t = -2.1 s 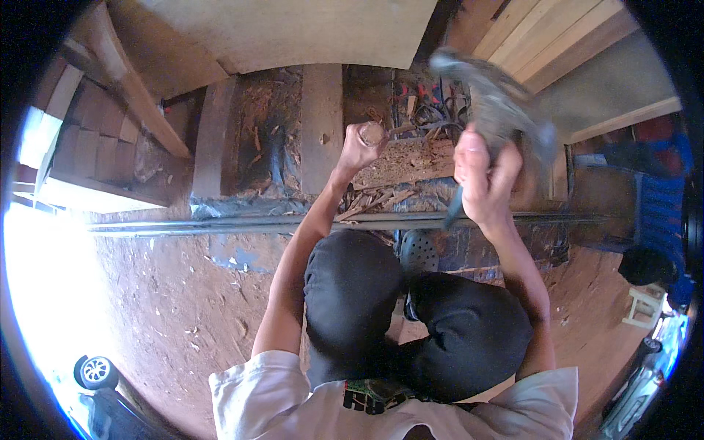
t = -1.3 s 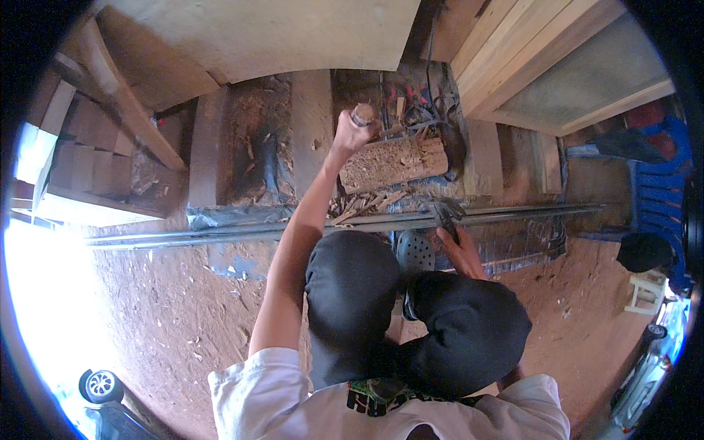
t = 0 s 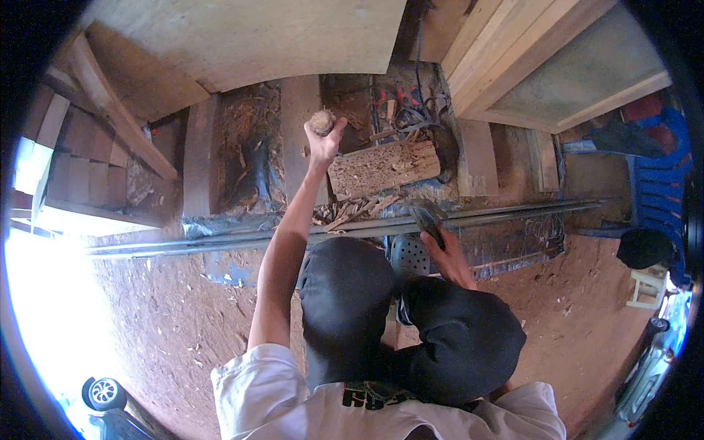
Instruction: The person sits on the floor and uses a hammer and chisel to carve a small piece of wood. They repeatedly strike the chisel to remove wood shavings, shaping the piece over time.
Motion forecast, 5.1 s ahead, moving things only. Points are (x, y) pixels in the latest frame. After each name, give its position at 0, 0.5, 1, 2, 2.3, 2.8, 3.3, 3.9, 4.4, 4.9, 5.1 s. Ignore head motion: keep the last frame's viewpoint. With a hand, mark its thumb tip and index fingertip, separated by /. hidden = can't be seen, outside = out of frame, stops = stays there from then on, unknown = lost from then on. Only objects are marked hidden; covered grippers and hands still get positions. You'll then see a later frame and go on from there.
claw hammer with dark handle: (430, 223) (436, 226) (431, 205) (390, 153) (435, 215) (444, 237) (445, 241) (443, 241) (442, 241) (459, 153) (450, 142)
wooden-handled chisel: (322, 123) (326, 126) (330, 129) (347, 147) (351, 143) (382, 173) (348, 211) (300, 177) (306, 174) (346, 164) (346, 166)
left hand: (343, 119)/(327, 118) (347, 123)/(331, 119) (350, 128)/(333, 121) (365, 147)/(359, 150) (368, 138)/(360, 145) (407, 180)/(407, 174) (362, 202)/(357, 200) (313, 160)/(314, 174) (320, 157)/(318, 171) (360, 159)/(354, 167) (360, 163)/(355, 167)
right hand: (425, 236)/(428, 230) (430, 239)/(431, 235) (424, 218)/(427, 213) (379, 164)/(393, 161) (429, 226)/(431, 216) (438, 248)/(440, 253) (437, 264)/(442, 253) (436, 259)/(438, 258) (437, 273)/(436, 255) (441, 189)/(440, 169) (407, 178)/(413, 165)

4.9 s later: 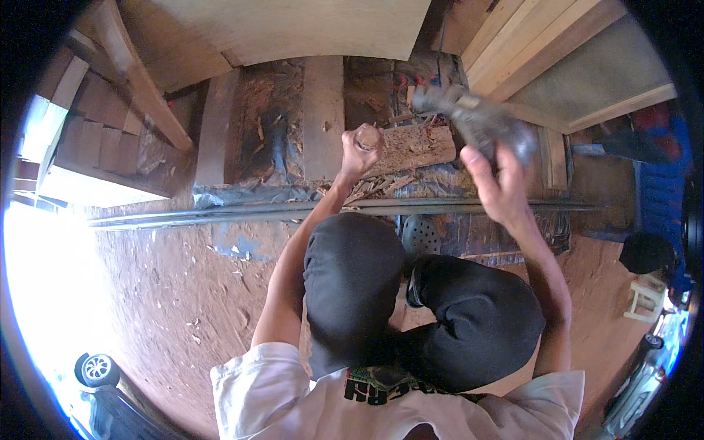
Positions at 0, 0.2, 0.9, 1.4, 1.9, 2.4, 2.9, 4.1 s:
claw hammer with dark handle: (482, 128) (474, 117) (415, 140) (419, 141) (474, 212) (463, 223) (460, 230) (458, 227)
wooden-handled chisel: (367, 139) (367, 141) (365, 142) (369, 141) (377, 141) (385, 163) (365, 180) (379, 150)
left hand: (381, 135)/(375, 142) (381, 139)/(376, 142) (384, 137)/(378, 139) (382, 142)/(376, 144) (386, 139)/(383, 133) (411, 174)/(414, 165) (378, 189)/(381, 181) (388, 149)/(383, 140)
right hand: (465, 158)/(464, 142) (434, 147)/(438, 137) (412, 159)/(423, 159) (419, 159)/(424, 157) (465, 217)/(468, 224) (456, 234)/(458, 241) (456, 242)/(456, 238) (455, 240)/(455, 248)

